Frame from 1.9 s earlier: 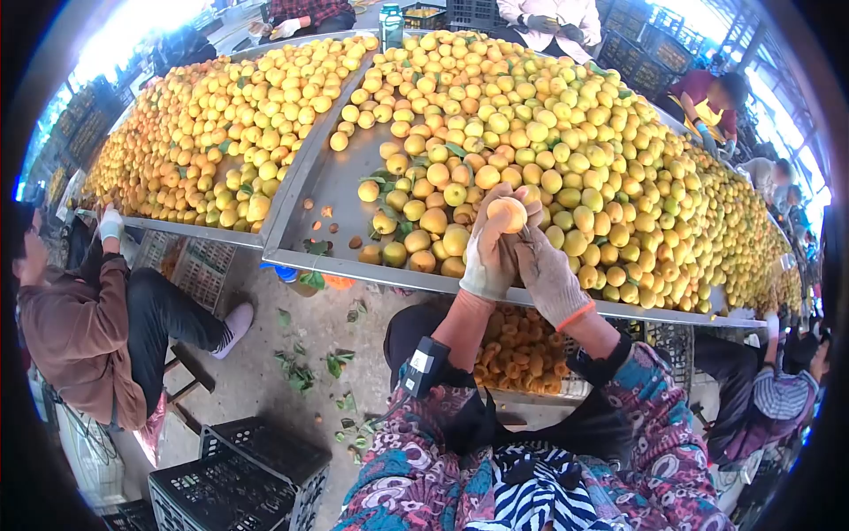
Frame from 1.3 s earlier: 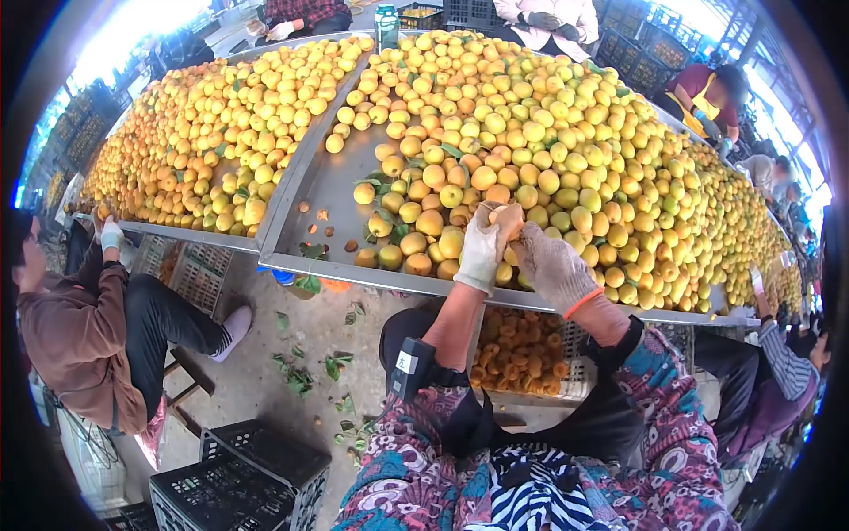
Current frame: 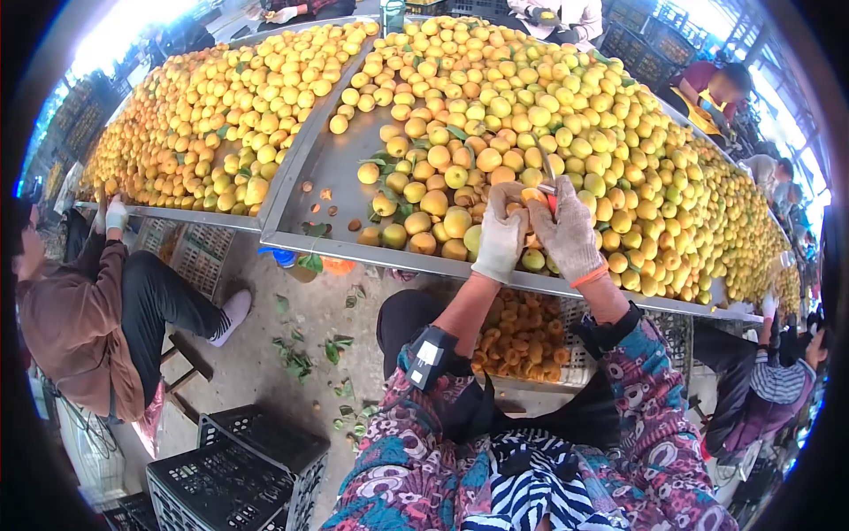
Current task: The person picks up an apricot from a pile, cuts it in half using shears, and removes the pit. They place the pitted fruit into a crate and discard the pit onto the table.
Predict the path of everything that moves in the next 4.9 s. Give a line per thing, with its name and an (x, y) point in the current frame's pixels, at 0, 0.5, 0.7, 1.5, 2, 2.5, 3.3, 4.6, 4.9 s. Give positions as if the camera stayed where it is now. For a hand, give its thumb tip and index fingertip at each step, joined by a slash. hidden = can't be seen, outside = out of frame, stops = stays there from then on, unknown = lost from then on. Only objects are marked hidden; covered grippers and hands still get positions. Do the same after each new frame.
curved knife with red handle: (549, 192) (634, 230) (592, 208) (581, 125) (553, 138) (567, 131) (554, 96) (661, 238) (647, 229)
orange apricot: (533, 199) (567, 314) hidden hidden hidden hidden hidden hidden hidden
yellow-orange apricot: hidden (608, 244) (571, 228) (519, 216) (512, 215) (506, 214) (479, 181) hidden hidden
left hand: (520, 215)/(518, 191) (596, 273)/(590, 249) (577, 239)/(577, 216) (534, 230)/(509, 191) (496, 199)/(504, 195) (505, 207)/(497, 195) (492, 190)/(489, 172) (434, 102)/(413, 99) (437, 108)/(416, 108)
right hand: (528, 199)/(548, 189) (626, 236)/(618, 234) (589, 218)/(584, 216) (557, 135)/(549, 126) (531, 155)/(525, 140) (554, 130)/(537, 140) (539, 105)/(537, 106) (655, 255)/(655, 253) (643, 242)/(643, 245)

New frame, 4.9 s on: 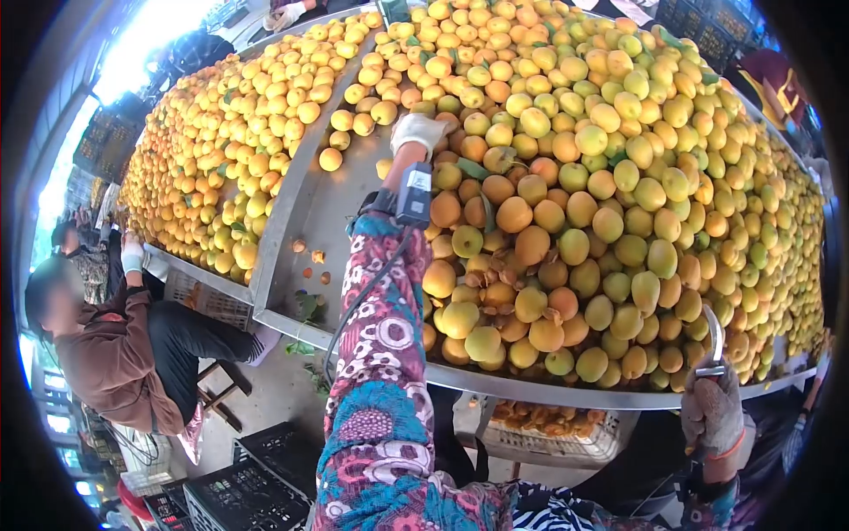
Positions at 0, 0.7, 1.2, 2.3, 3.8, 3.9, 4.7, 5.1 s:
curved knife with red handle: (714, 362) (764, 428) (722, 515) hidden (763, 467) (763, 467) (763, 468) (766, 476)
large ripe apricot: hidden (577, 316) (686, 519) hidden hidden hidden hidden hidden
small orange apricot: hidden (544, 376) (630, 525) hidden (660, 476) (657, 467) (656, 475) (655, 462)
left hand: (451, 123)/(428, 122) (576, 359)/(579, 278) (658, 525)/(690, 492) unknown
right hand: (700, 386)/(700, 382) (734, 454)/(739, 439) outside/(700, 501) unknown

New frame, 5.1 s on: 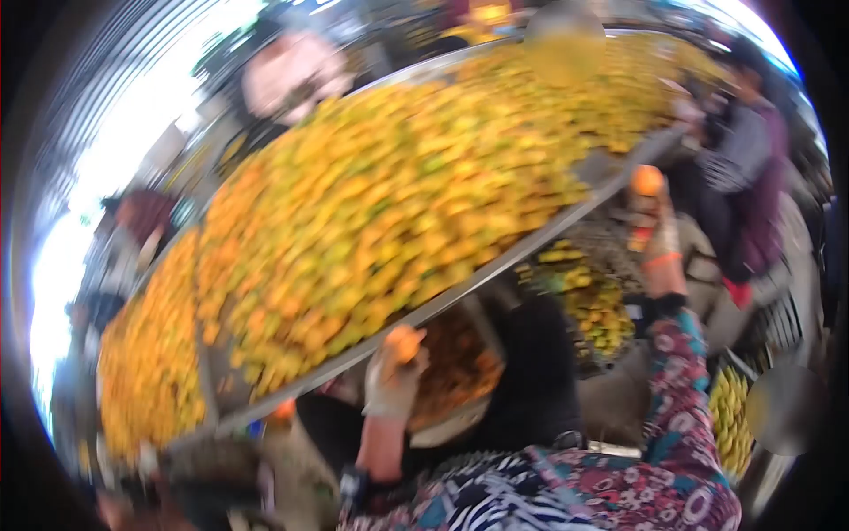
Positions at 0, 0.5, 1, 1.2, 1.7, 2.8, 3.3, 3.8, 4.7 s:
curved knife with red handle: (641, 231) (463, 268) (341, 322) (343, 341) (363, 239) hidden (487, 251) (527, 289) (529, 292)
large ripe apricot: (646, 181) (439, 251) (325, 339) (319, 360) (402, 385) hidden (487, 458) outside hidden
small orange apricot: (402, 344) (300, 343) (275, 341) hidden hidden hidden hidden hidden hidden
left hand: (388, 344)/(402, 328) (313, 348)/(293, 332) (294, 338)/(272, 317) (333, 392)/(312, 346) (414, 405)/(394, 371) (554, 431)/(545, 400) (483, 503)/(501, 416) outside outside
right hand: (666, 188)/(643, 184) (453, 247)/(438, 248) (334, 339)/(331, 322) (331, 370)/(329, 340) (321, 270)/(331, 245) (243, 206)/(250, 182) (451, 265)/(452, 241) (494, 296)/(490, 273) (496, 301)/(491, 284)

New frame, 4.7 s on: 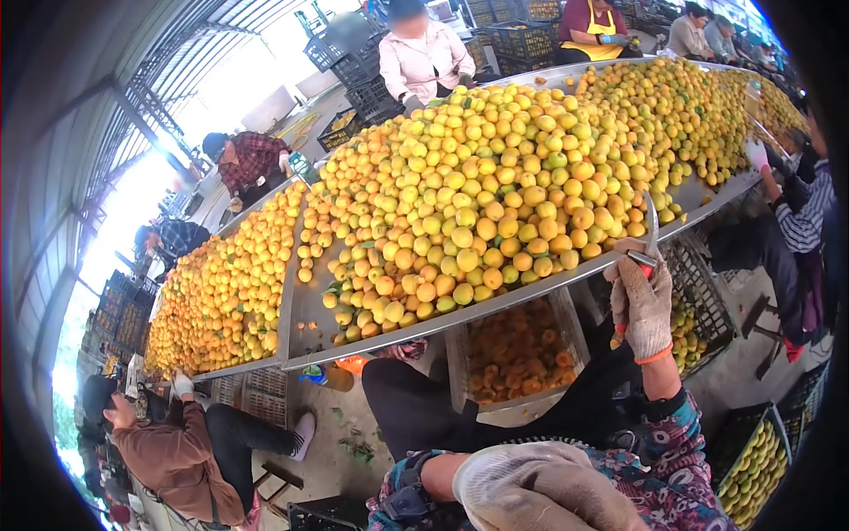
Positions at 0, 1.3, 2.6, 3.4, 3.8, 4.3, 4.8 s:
curved knife with red handle: (649, 258) (600, 274) (594, 285) (579, 292) (574, 294) (577, 300) (579, 300)
large ripe apricot: hidden (534, 310) (674, 450) (554, 273) (551, 293) (551, 303) (569, 312)
left hand: (547, 526)/outside (517, 333)/(517, 271) (622, 488)/(706, 414) (527, 271)/(548, 247) (546, 311)/(542, 262) (517, 298)/(558, 282) (545, 307)/(577, 288)
right hand: (625, 259)/(620, 249) (586, 279)/(578, 273) (580, 291)/(576, 288) (573, 310)/(565, 309) stops

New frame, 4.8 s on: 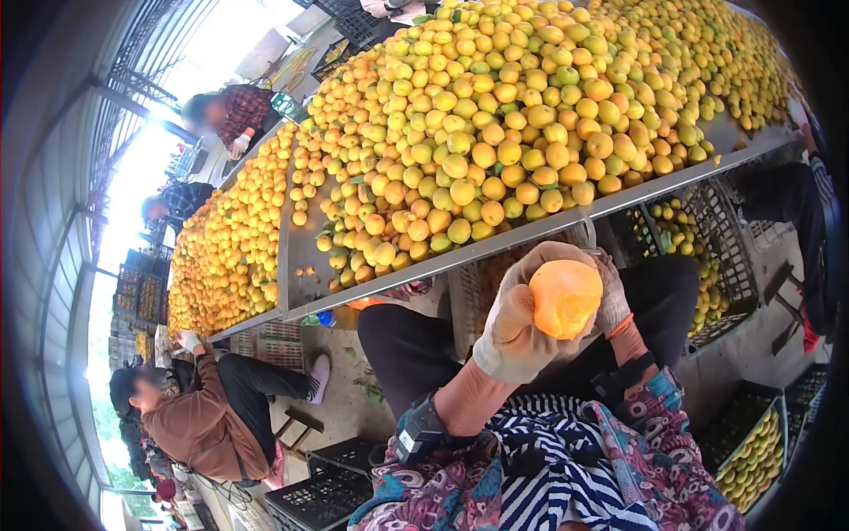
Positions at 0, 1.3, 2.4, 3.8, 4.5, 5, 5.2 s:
curved knife with red handle: (593, 246) (596, 251) (594, 250) (609, 245) (602, 273) (587, 296) (577, 296)
large ripe apricot: (565, 297) (559, 298) hidden (567, 272) (550, 283) (551, 288) (551, 296)
left hand: (526, 296)/(582, 256) (520, 277)/(555, 270) outside (550, 288)/(558, 229) (555, 294)/(542, 252) (557, 301)/(544, 268) (554, 307)/(546, 272)
right hand: (588, 257)/(579, 258) (592, 257)/(584, 256) (591, 258)/(583, 255) (607, 250)/(598, 248) (579, 289)/(579, 257) (587, 304)/(573, 272) (583, 306)/(577, 282)

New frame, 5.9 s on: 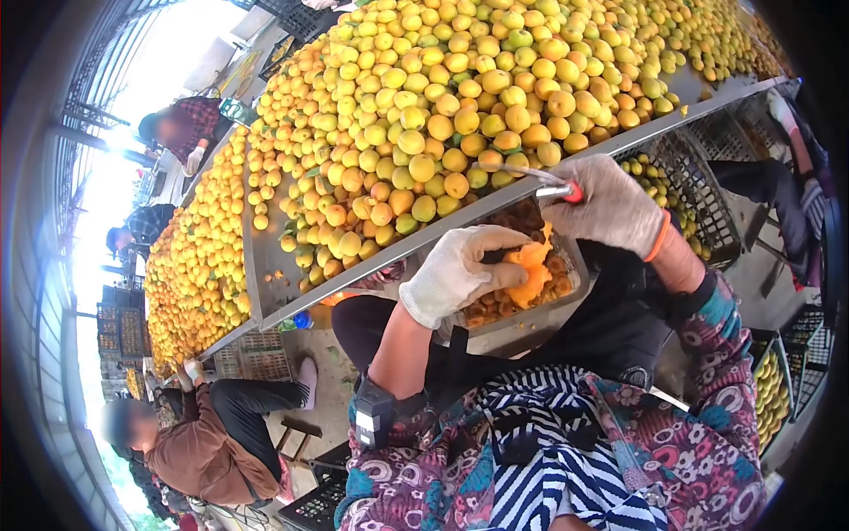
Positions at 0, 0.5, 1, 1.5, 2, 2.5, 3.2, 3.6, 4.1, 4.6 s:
curved knife with red handle: (560, 189) (594, 134) (644, 151) (618, 173) (617, 168) (613, 159) stops
large ripe apricot: (528, 271) (487, 213) (554, 173) (645, 234) hidden hidden (678, 304) (582, 190) (684, 299) hidden
left hand: (521, 282)/(522, 245) (468, 216)/(483, 178) (543, 178)/(546, 145) (635, 249)/(682, 235) (715, 319)/(733, 317) (675, 231)/(718, 349) (627, 294)/(651, 271) (582, 206)/(567, 165) (661, 317)/(669, 258) (692, 364)/(712, 301)
right hand: (555, 210)/(561, 206) (574, 158)/(577, 163) (626, 157)/(623, 161) (599, 185)/(600, 174) (598, 178)/(596, 171) (594, 169)/(594, 164) stops

